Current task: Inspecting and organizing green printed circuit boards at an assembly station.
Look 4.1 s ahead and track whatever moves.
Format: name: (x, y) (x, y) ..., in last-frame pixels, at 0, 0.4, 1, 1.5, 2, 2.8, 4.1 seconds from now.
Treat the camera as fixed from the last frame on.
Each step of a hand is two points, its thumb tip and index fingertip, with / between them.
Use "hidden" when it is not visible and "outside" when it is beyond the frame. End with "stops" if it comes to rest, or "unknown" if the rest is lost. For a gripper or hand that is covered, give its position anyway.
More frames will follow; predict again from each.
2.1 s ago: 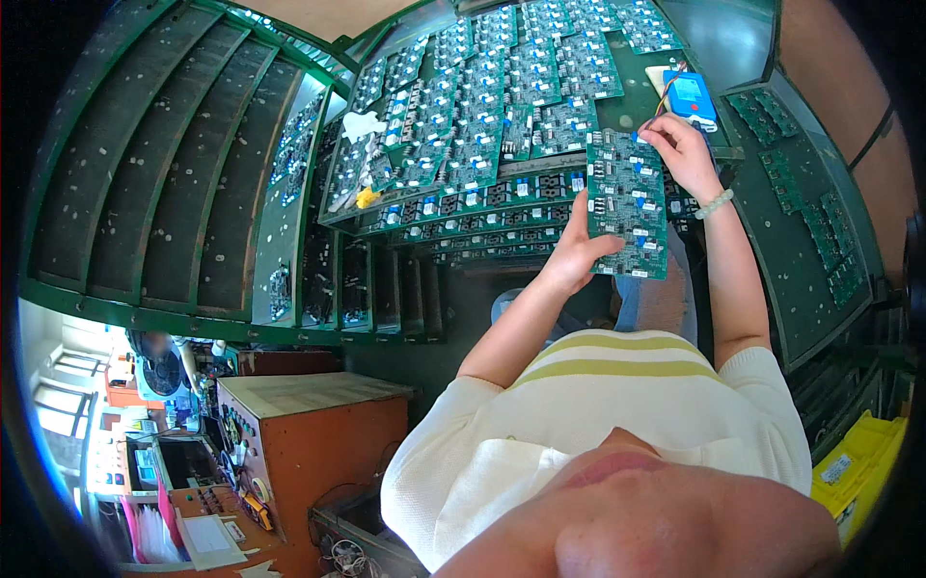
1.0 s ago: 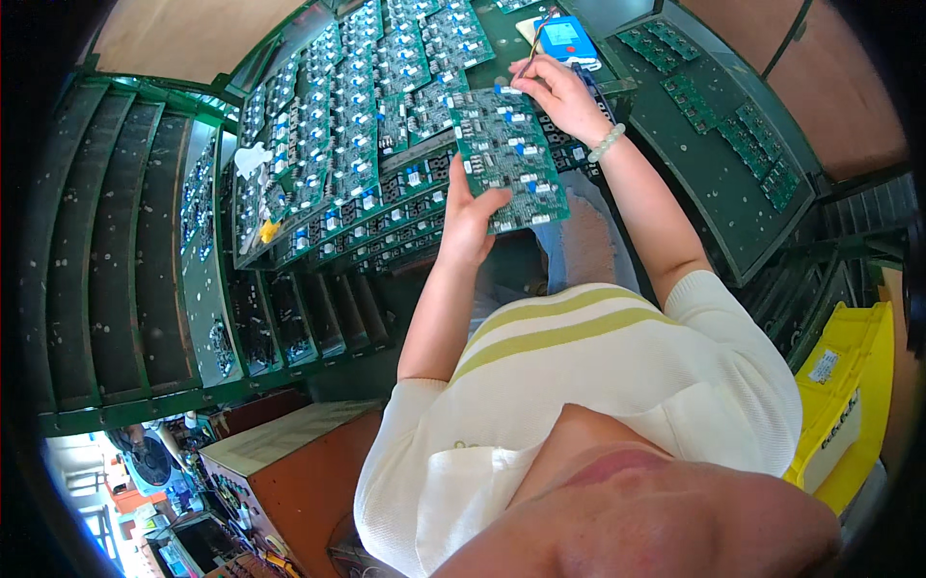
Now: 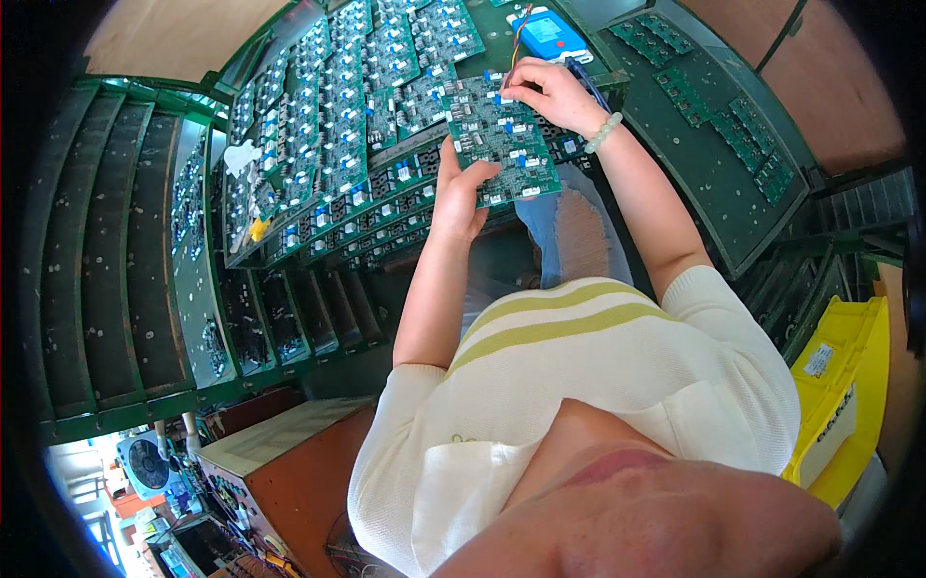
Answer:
left hand: (497, 167)/(472, 127) (496, 167)/(471, 129) (490, 170)/(479, 142) (501, 191)/(504, 163) (512, 196)/(513, 167) (516, 197)/(514, 166) (520, 199)/(506, 158)

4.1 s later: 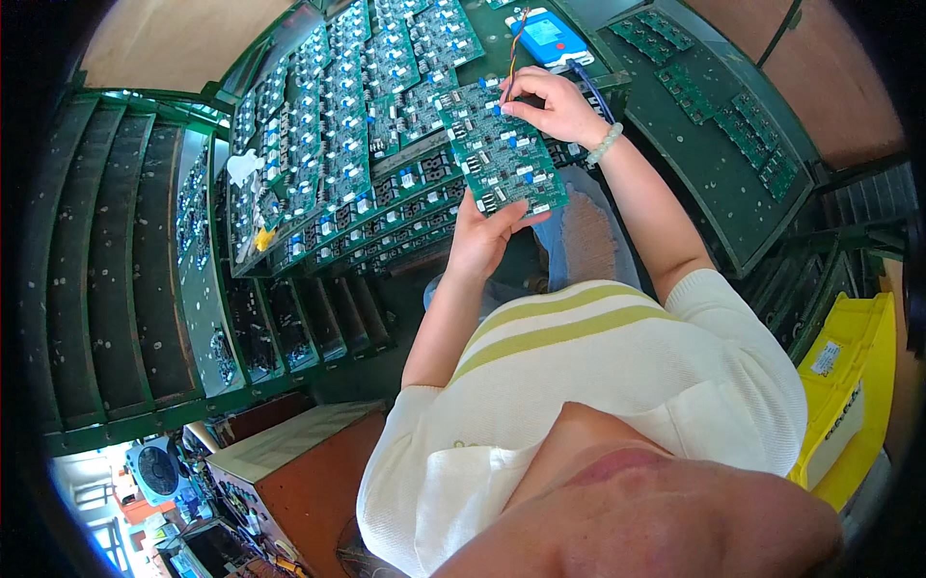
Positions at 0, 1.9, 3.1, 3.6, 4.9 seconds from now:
green circuit board panel: (502, 150) (502, 150) (485, 109) (485, 96) (482, 96)
blue tester's multicolored probe cable: (512, 64) (512, 64) (525, 41) (521, 40) (511, 42)
left hand: (525, 204)/(510, 164) (525, 205)/(510, 165) (497, 153)/(491, 123) (496, 133)/(492, 109) (495, 135)/(493, 111)
right hand: (509, 112)/(513, 104) (510, 110)/(512, 105) (511, 78)/(504, 73) stops

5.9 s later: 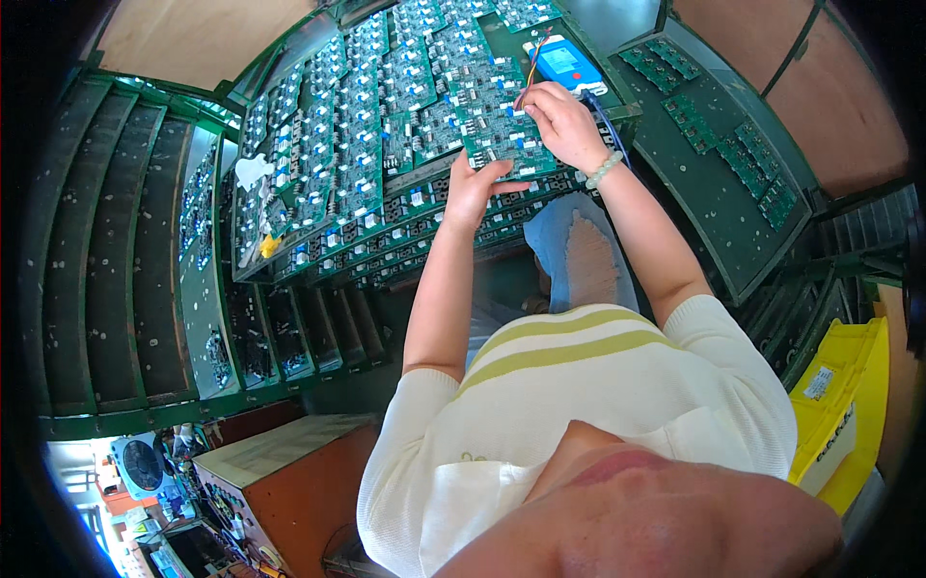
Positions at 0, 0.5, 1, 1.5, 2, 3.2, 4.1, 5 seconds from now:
right hand: (532, 109)/(529, 106) (532, 109)/(529, 107) (531, 109)/(527, 107) (528, 110)/(526, 107) (529, 110)/(527, 107) (529, 110)/(527, 106) (521, 111)/(520, 105) (529, 126)/(532, 125)

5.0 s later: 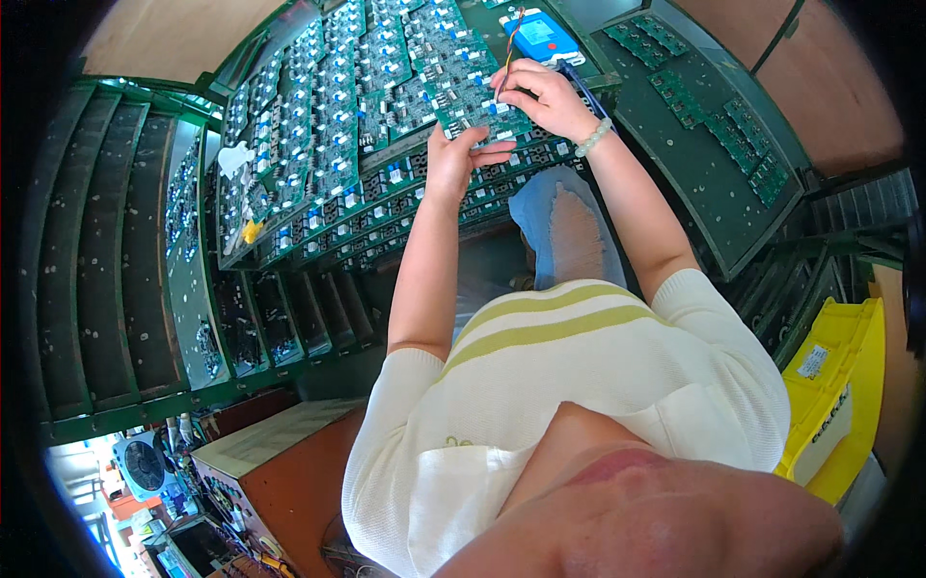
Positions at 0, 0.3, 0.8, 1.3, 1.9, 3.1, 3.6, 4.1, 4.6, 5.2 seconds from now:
right hand: (506, 98)/(509, 97) (508, 102)/(512, 100) (510, 107)/(511, 104) (510, 112)/(512, 107) (508, 104)/(492, 72) stops

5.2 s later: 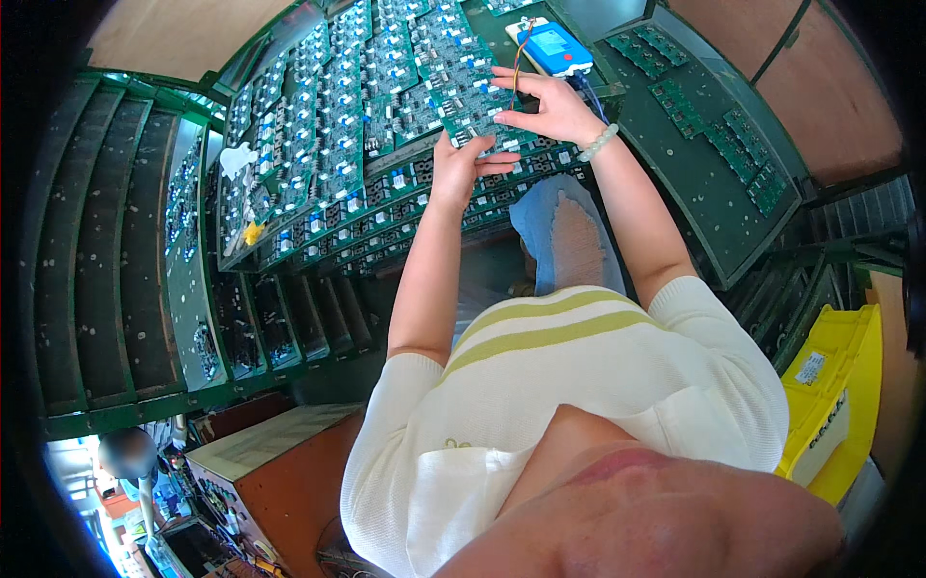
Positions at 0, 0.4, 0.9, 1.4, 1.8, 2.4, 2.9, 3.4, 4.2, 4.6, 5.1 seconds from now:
green circuit board panel: (477, 97) (476, 97) (476, 98) (477, 98) (475, 96) (473, 94) (469, 116) (301, 317) outside outside outside
blue tester's multicolored probe cable: (517, 65) (515, 65) (515, 66) (515, 65) (516, 66) (521, 61) (532, 42) (501, 59) hidden hidden hidden
left hand: (490, 139)/(489, 119) (489, 139)/(488, 117) (490, 140)/(489, 119) (490, 139)/(487, 119) (491, 138)/(488, 119) (492, 136)/(489, 119) (484, 158)/(480, 135) (353, 340)/(330, 325) outside outside outside
right hand: (501, 122)/(496, 84) (502, 120)/(495, 84) (501, 120)/(495, 84) (504, 120)/(496, 86) (508, 124)/(511, 117) (509, 111)/(515, 110) (513, 80)/(512, 78) (501, 88)/(508, 80) (486, 59)/(494, 49) (498, 43)/(505, 37) (506, 32)/(513, 28)

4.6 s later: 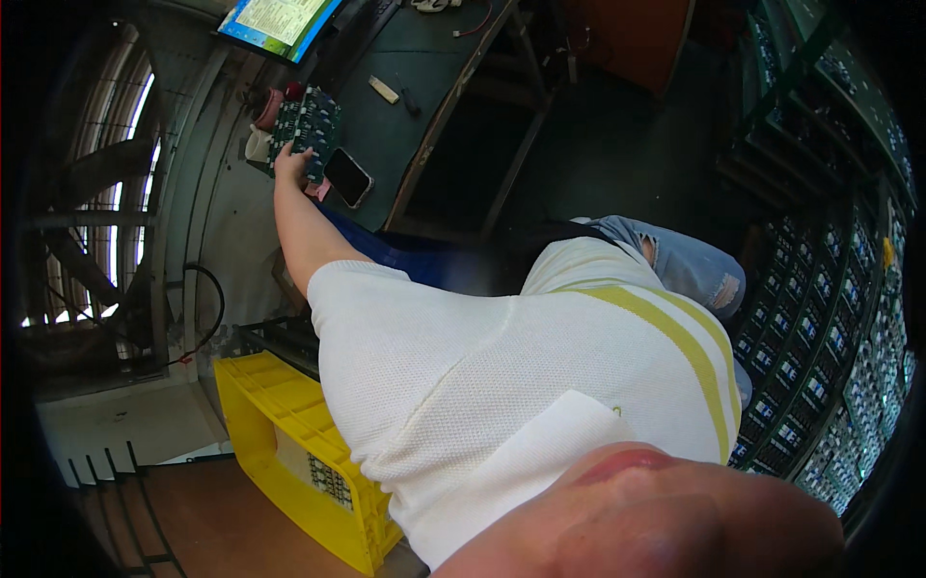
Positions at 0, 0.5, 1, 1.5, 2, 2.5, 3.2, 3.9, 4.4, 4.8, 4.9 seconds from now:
green circuit board panel: (307, 130) (308, 135) hidden hidden hidden hidden (304, 206) (304, 206) hidden hidden hidden
blue tester's multicolored probe cable: hidden hidden hidden (771, 544) (766, 541) (768, 542) (764, 550) (745, 563) hidden hidden hidden
left hand: (312, 149)/(291, 140) (299, 172)/(274, 175) (572, 70)/(530, 63) (732, 108)/(722, 69) (546, 58)/(519, 33) (443, 107)/(415, 94) (768, 374)/(784, 383) (726, 479)/(742, 495) (702, 543)/(713, 572) (703, 531)/(727, 557) (700, 532)/(728, 557)
right hand: (778, 511)/(774, 516) (774, 523)/(770, 526) (769, 502)/(770, 507) (773, 505)/(765, 511) (767, 511)/(763, 518) (769, 511)/(763, 519) (782, 507)/(763, 511) (700, 509)/(694, 518) (535, 524)/(520, 527) (516, 534)/(487, 532) (516, 539)/(494, 528)

